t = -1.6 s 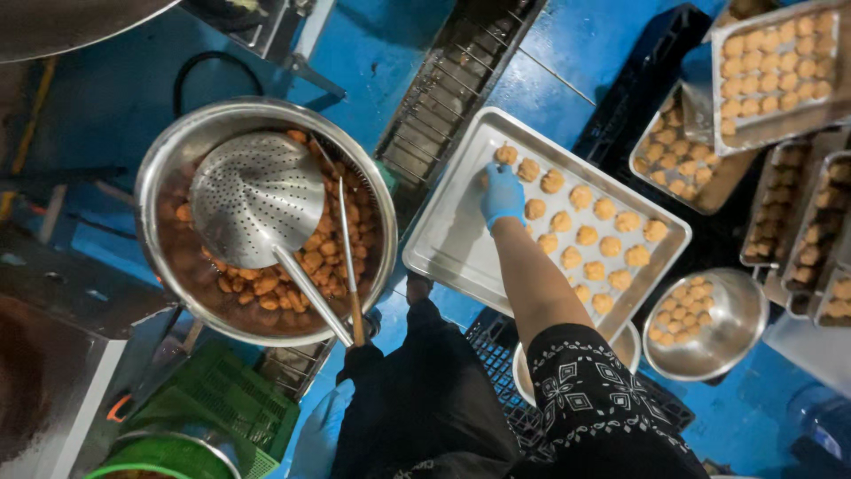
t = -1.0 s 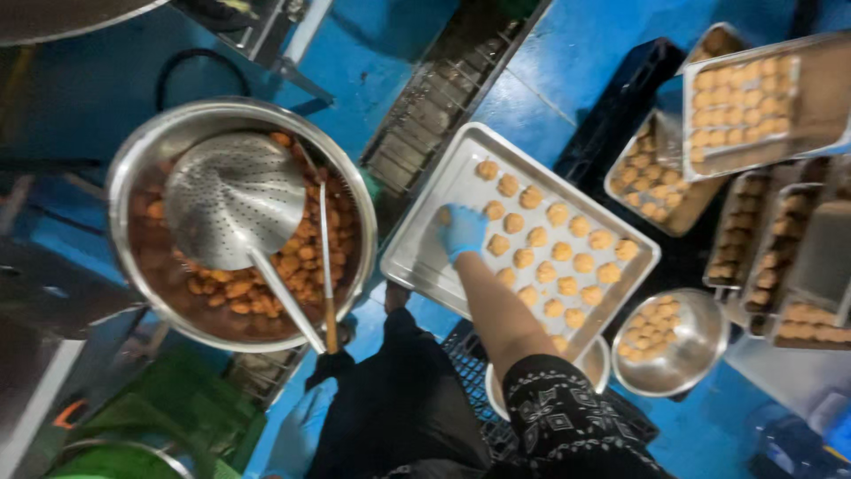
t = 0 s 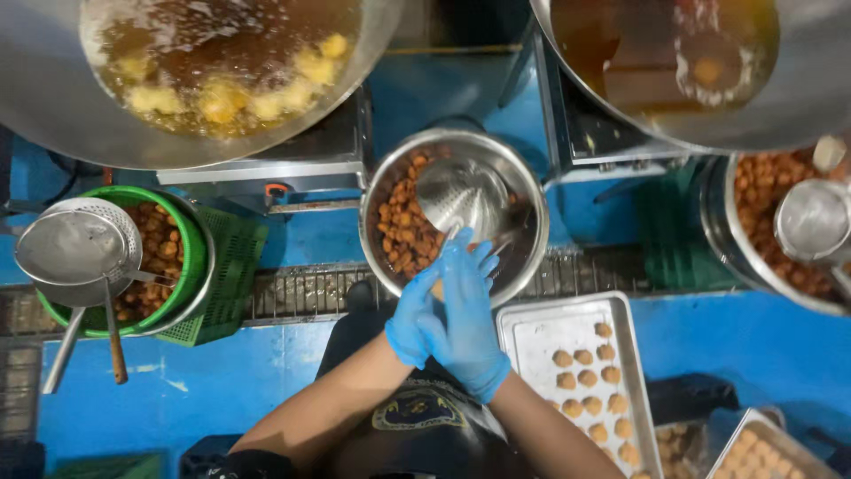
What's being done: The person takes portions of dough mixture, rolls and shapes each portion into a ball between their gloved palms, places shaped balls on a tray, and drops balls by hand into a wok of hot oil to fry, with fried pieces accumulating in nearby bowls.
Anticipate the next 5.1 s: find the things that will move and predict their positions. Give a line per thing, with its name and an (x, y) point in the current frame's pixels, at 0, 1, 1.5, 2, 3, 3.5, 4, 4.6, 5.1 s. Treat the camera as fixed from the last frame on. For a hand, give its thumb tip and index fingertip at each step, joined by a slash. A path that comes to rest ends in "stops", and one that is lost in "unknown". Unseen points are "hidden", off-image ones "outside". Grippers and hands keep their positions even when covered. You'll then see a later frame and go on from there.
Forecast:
tan dough ball: (440, 289) (356, 214) (335, 235) (309, 206) (280, 173) (195, 150) hidden hidden hidden
long metal spatula with wooden handle: (481, 275) (481, 275) (481, 275) (481, 275) (481, 275) (481, 275) (481, 275) (482, 274) (517, 232)
left hand: (430, 259)/(470, 238) (349, 180)/(395, 165) (342, 183)/(399, 201) (304, 171)/(361, 146) (254, 114)/(322, 110) (205, 93)/(245, 119) (104, 87)/(195, 87) (281, 334)/(278, 330) (289, 300)/(289, 307)
right hand: (429, 308)/(456, 247) (388, 228)/(400, 206) (337, 236)/(337, 222) (275, 256)/(342, 200) (276, 238)/(318, 182) (413, 285)/(437, 262) (446, 332)/(469, 324) (438, 293)/(440, 302) (477, 303)/(477, 307)

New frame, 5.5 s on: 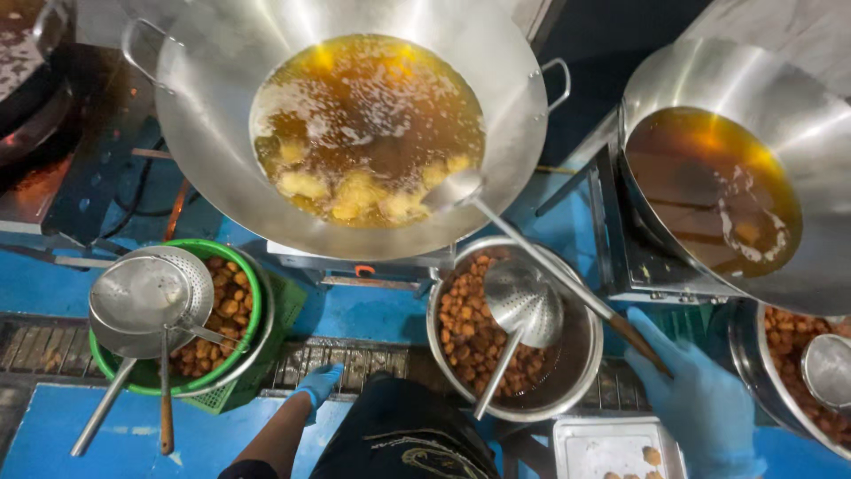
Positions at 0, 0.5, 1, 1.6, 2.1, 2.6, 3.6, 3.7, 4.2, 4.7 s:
long metal spatula with wooden handle: (539, 259) (495, 227) (453, 205) (474, 265) (400, 237) (397, 215) (340, 208) (338, 201) (419, 225) (455, 250)
left hand: (359, 346)/(349, 349) (287, 341)/(291, 351) (295, 326)/(292, 330) (298, 339)/(299, 347) (289, 334)/(291, 342) (281, 346)/(284, 355) (272, 349)/(274, 356) (274, 347)/(277, 353) (298, 338)/(300, 348) (309, 329)/(308, 336)
right hand: (632, 362)/(640, 317) (550, 281)/(554, 248) (486, 258)/(490, 226) (543, 340)/(541, 291) (452, 306)/(447, 268) (453, 289)/(449, 254) (373, 276)/(370, 239) (367, 261)/(367, 227) (496, 309)/(493, 263) (517, 327)/(512, 288)

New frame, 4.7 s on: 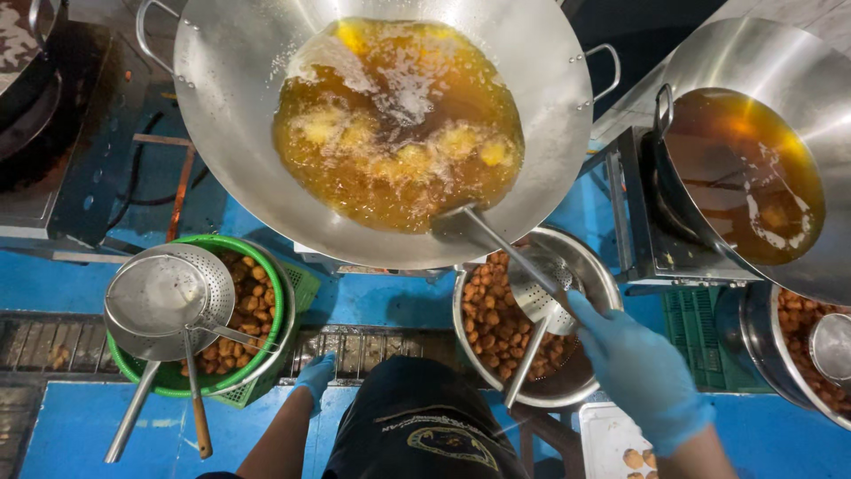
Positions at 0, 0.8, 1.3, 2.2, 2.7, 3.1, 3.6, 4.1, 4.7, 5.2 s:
long metal spatula with wooden handle: (516, 255) (524, 258) (482, 225) (521, 186) (559, 197) (538, 173) (564, 185) (574, 287) (565, 373) (562, 369)
left hand: (346, 331)/(342, 336) (343, 338)/(338, 343) (338, 342)/(336, 345) (335, 353)/(334, 354) (339, 350)/(341, 357) (335, 354)/(337, 359) (344, 345)/(344, 356) (365, 330)/(361, 340) (420, 354)/(408, 353) (503, 434)/(497, 437)
right hand: (584, 334)/(576, 294) (606, 330)/(595, 282) (546, 279)/(532, 248) (583, 236)/(573, 218) (635, 259)/(617, 224) (610, 229)/(595, 200) (622, 302)/(631, 277) (572, 403)/(563, 386) (567, 400)/(583, 399) (598, 458)/(606, 456)

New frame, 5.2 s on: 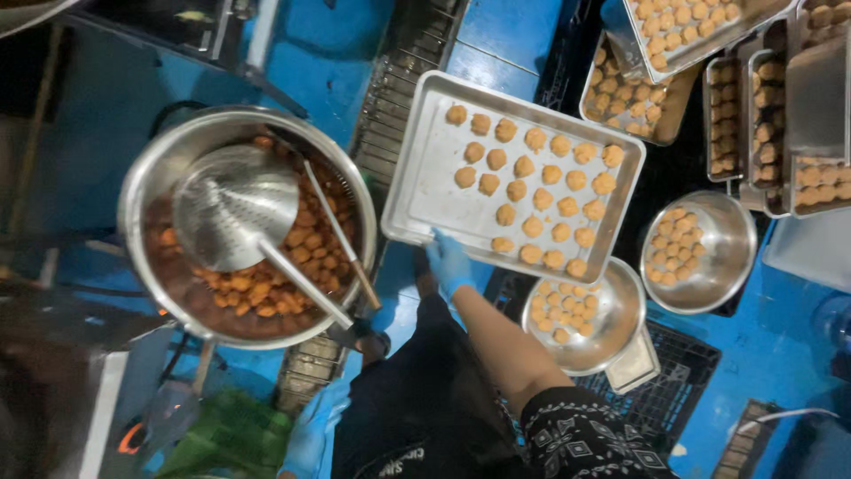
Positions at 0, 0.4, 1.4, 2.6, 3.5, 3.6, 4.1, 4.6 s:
tan dough ball: (465, 177) (461, 179) (450, 183) (274, 310) outside outside outside outside
left hand: (332, 382)/(347, 367) (430, 207)/(444, 207) (419, 183)/(439, 184) (203, 329)/(200, 258) outside outside outside outside
right hand: (423, 238)/(429, 219) (460, 174)/(444, 151) (425, 172)/(421, 159) (288, 362)/(243, 273) outside outside outside/(43, 439) (247, 364)/(247, 342)

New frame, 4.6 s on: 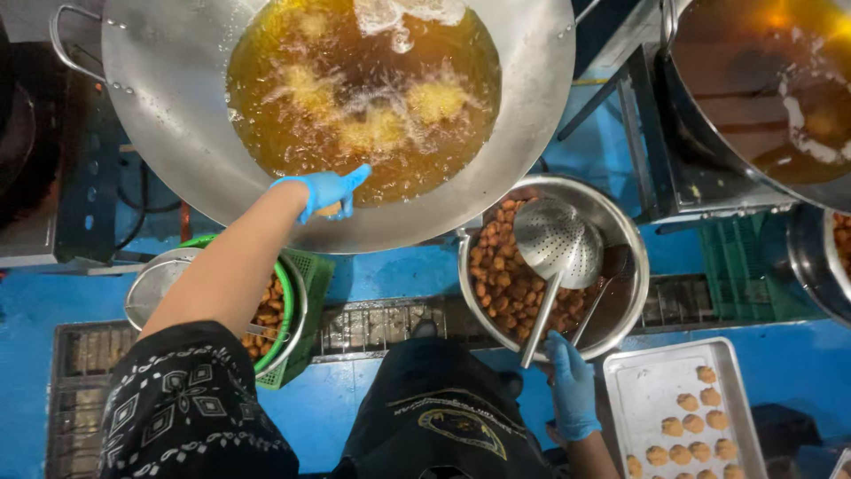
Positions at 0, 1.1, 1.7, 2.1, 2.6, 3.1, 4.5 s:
tan dough ball: (665, 450) (665, 450) (665, 450) (664, 433) (658, 420) (670, 380) (528, 323)
left hand: (370, 169)/(349, 217) (584, 342)/(598, 329) (566, 416)/(556, 403) (577, 433)/(566, 420) (585, 426)/(571, 414) (630, 384)/(632, 396) (499, 258)/(558, 241)
right hand: (558, 342)/(550, 328) (597, 417)/(599, 408) (678, 433)/(698, 441) (677, 418)/(700, 438) (670, 404)/(678, 419) (680, 375)/(671, 364) (528, 340)/(533, 290)

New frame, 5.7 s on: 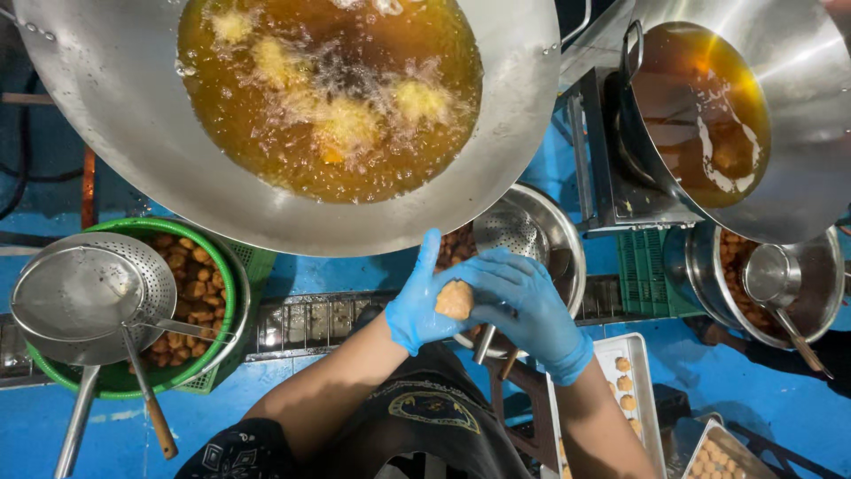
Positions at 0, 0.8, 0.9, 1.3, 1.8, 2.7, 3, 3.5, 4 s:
tan dough ball: (453, 299) (433, 205) (428, 202) (436, 167) hidden hidden hidden hidden hidden
tan dough ball: hidden hidden (587, 442) (587, 442) (592, 442) (598, 442) (607, 427) (684, 406) (673, 402)
left hand: (427, 231)/(499, 254) (447, 155)/(474, 185) (449, 154)/(453, 168) (531, 246)/(541, 227) (471, 357)/(461, 351) (525, 403)/(516, 403) (542, 403)/(529, 403) (595, 348)/(616, 368) (577, 333)/(622, 327)
right hand: (472, 320)/(467, 272) (542, 309)/(549, 269) (539, 326)/(543, 294) (539, 371)/(545, 352) (535, 455)/(544, 442) (576, 427)/(581, 444) (580, 402)/(574, 408) (651, 422)/(659, 380) (615, 407)/(631, 355)

